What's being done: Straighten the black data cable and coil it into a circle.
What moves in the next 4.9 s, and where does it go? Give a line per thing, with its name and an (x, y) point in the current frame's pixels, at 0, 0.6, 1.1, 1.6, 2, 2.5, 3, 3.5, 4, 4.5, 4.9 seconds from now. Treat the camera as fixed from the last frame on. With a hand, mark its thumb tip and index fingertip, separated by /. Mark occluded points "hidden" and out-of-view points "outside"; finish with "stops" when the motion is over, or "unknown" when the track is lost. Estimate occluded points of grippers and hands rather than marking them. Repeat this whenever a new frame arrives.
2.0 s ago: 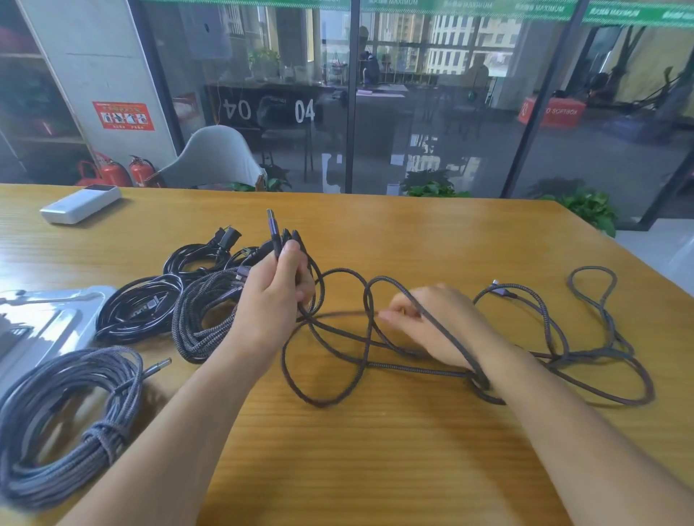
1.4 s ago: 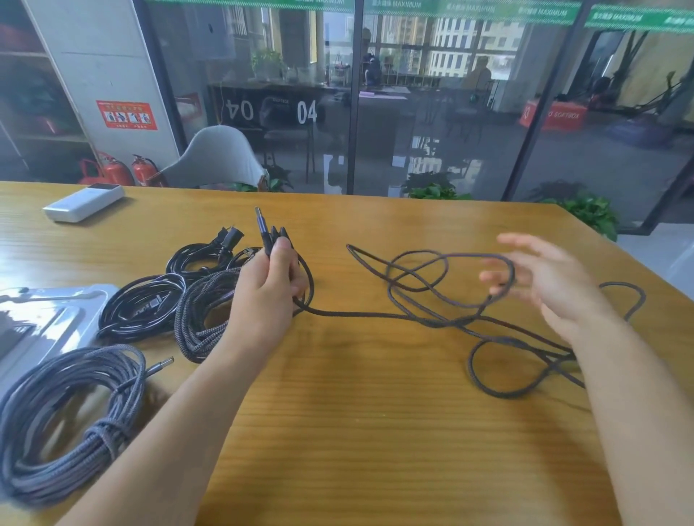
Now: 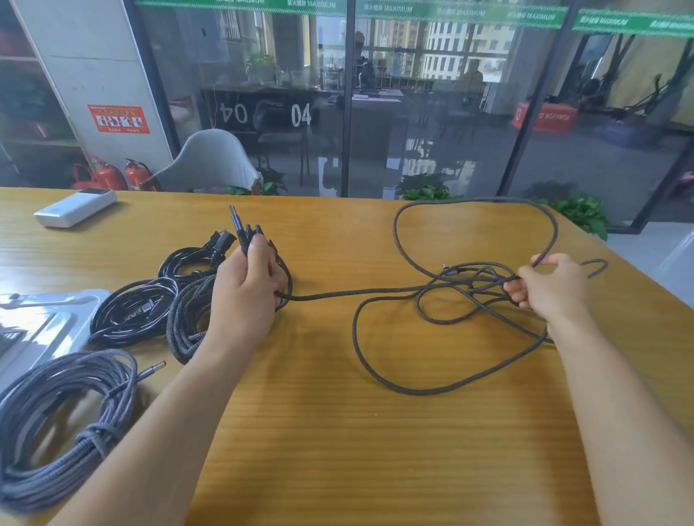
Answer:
black braided data cable: (423, 289) (416, 296) (354, 334) (355, 321) (376, 301) (370, 359) (327, 312) (368, 291) (362, 316) (363, 304) (340, 305)
left hand: (258, 235)/(273, 270) (231, 227)/(248, 264) (271, 229)/(288, 262) (298, 235)/(295, 278) (352, 276)/(339, 316) (329, 254)/(336, 297) (252, 231)/(278, 260) (261, 232)/(272, 260) (250, 233)/(263, 263) (219, 227)/(234, 254) (185, 224)/(203, 247)
right hand: (528, 270)/(534, 259) (458, 273)/(483, 301) (366, 298)/(351, 292) (383, 314)/(400, 333) (425, 262)/(449, 281) (365, 287)/(363, 305) (355, 315)/(344, 343) (455, 262)/(442, 261) (433, 271)/(444, 277) (445, 269)/(441, 278) (566, 252)/(546, 263)

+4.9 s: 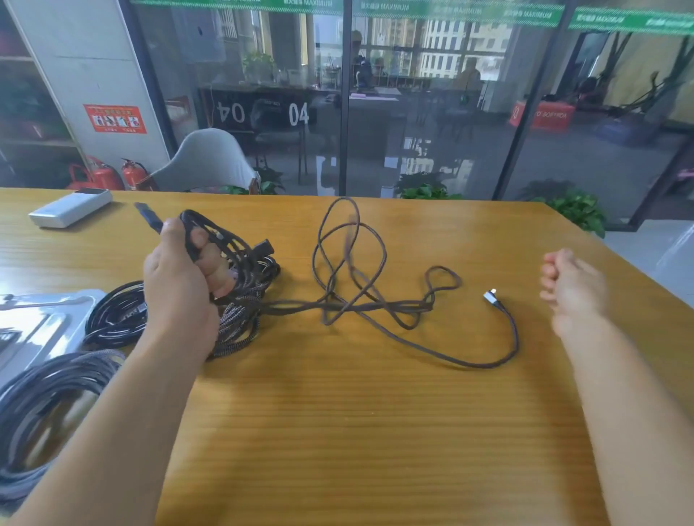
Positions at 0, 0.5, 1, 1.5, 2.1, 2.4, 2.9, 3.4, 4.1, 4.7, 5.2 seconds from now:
black braided data cable: (336, 304) (356, 320) (334, 330) (352, 325) (378, 317) (399, 314) (393, 327) (422, 329) (433, 344) (433, 362) (433, 389)
left hand: (180, 224)/(197, 247) (195, 228)/(212, 253) (245, 238)/(260, 266) (279, 249)/(290, 282) (298, 265)/(288, 303) (295, 264)/(282, 307) (301, 263)/(292, 312) (297, 263)/(292, 309) (293, 257)/(289, 304) (290, 258)/(289, 304) (292, 258)/(302, 294)
right hand: (562, 250)/(542, 260) (464, 304)/(482, 300) (367, 310)/(349, 309) (383, 266)/(367, 259) (406, 262)/(398, 261) (492, 255)/(496, 272) (394, 303)/(387, 300) (479, 270)/(472, 268) (588, 177)/(576, 170) (532, 288)/(507, 268) (613, 488)/(607, 499)

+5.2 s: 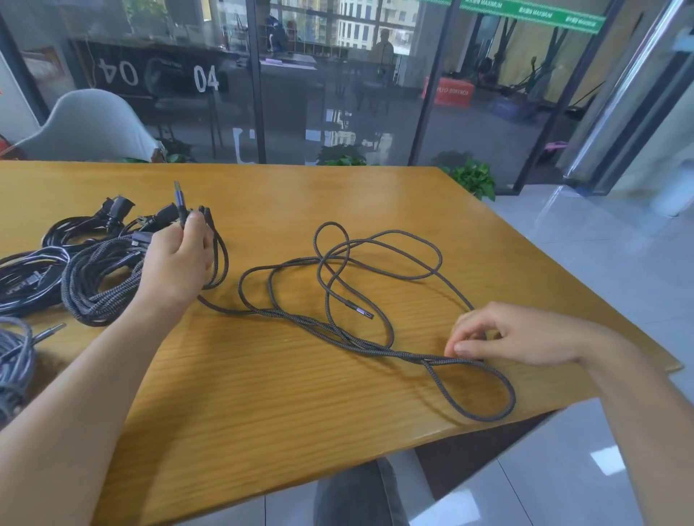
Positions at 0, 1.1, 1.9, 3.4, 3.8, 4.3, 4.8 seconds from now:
black braided data cable: (330, 309) (309, 297) (263, 308) (281, 325) (295, 342) (284, 350) (319, 285)
left hand: (195, 212)/(210, 246) (187, 209)/(201, 239) (150, 191)/(168, 220) (156, 195)/(174, 224) (154, 198)/(169, 224) (157, 199)/(174, 226) (177, 199)/(197, 232)
right hand: (453, 356)/(450, 364) (287, 373)/(286, 371) (221, 263)/(209, 257) (240, 262)/(221, 246) (367, 207)/(370, 212) (328, 401)/(288, 340) (355, 237)/(325, 220)

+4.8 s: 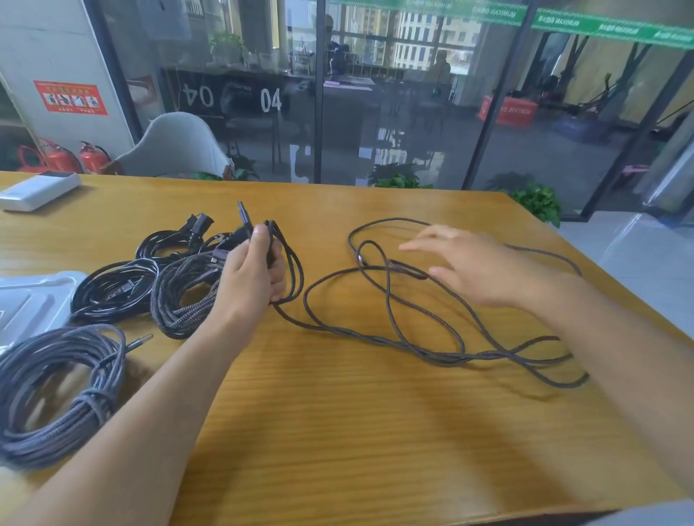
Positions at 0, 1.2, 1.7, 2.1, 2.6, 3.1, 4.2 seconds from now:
black braided data cable: (390, 320) (345, 293) (347, 268) (350, 284) (354, 280) (379, 298) (386, 311)
left hand: (261, 225)/(277, 258) (247, 224)/(256, 251) (243, 222)/(253, 250) (242, 221)/(254, 249) (241, 220)/(253, 250) (246, 224)/(257, 252) (235, 224)/(249, 250)
right hand: (428, 270)/(397, 250) (354, 305)/(354, 288) (420, 228)/(414, 252) (384, 322)/(366, 319) (403, 316)/(395, 312) (410, 306)/(420, 293) (485, 326)/(478, 302)

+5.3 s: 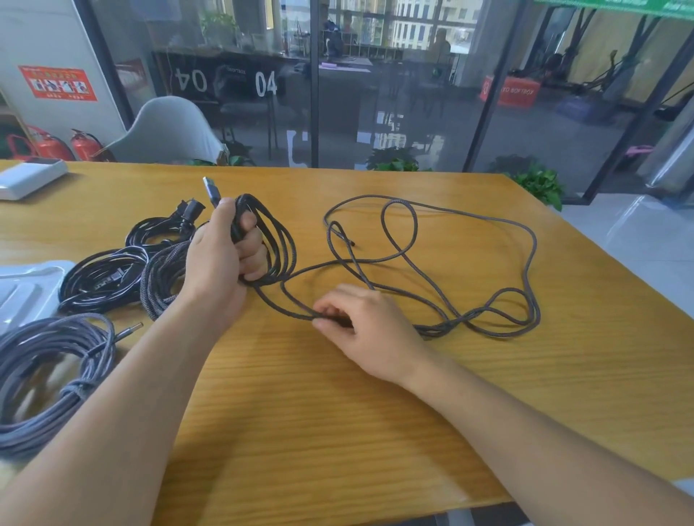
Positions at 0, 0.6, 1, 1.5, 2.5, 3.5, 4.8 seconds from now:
black braided data cable: (369, 282) (323, 245) (356, 298) (387, 313) (393, 285) (411, 301) (425, 298)
left hand: (233, 203)/(244, 230) (247, 205)/(261, 235) (266, 211)/(267, 251) (339, 300)/(319, 287) (337, 276)/(328, 273) (324, 271)/(319, 272) (326, 271)/(320, 273)
right hand: (317, 318)/(316, 309) (345, 255)/(322, 247) (371, 255)/(351, 248) (375, 252)/(375, 219) (442, 288)/(433, 296) (549, 305)/(539, 301) (540, 360)/(530, 336)

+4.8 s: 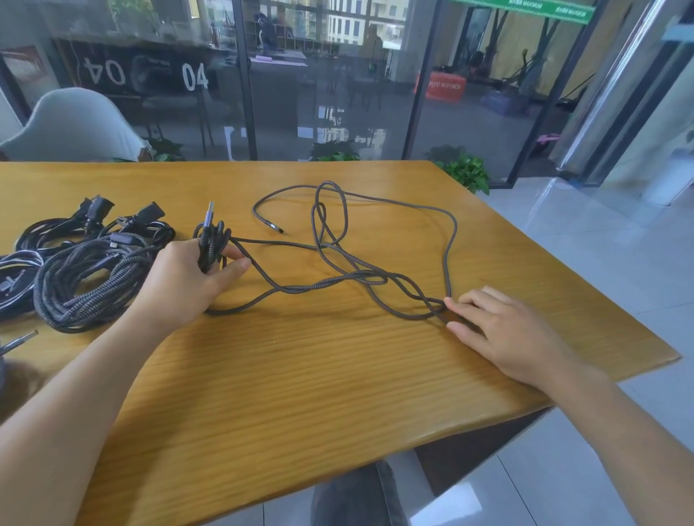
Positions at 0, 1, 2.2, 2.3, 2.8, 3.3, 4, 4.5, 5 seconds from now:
black braided data cable: (347, 275) (341, 256) (323, 257) (322, 254) (347, 221) (343, 222) (301, 219) (307, 232) (305, 228)
left hand: (246, 257)/(240, 260) (262, 258)/(256, 265) (241, 273)/(224, 287) (234, 270)/(224, 282) (193, 243)/(177, 265) (202, 248)/(175, 265) (193, 242)/(178, 258) (189, 236)/(167, 257) (193, 235)/(169, 258)
right hand: (450, 319)/(445, 301) (425, 315)/(425, 297) (404, 313)/(406, 311) (409, 297)/(411, 305) (470, 237)/(470, 240) (469, 246)/(464, 252) (326, 220)/(325, 225) (332, 224)/(340, 240) (316, 237)/(330, 236)

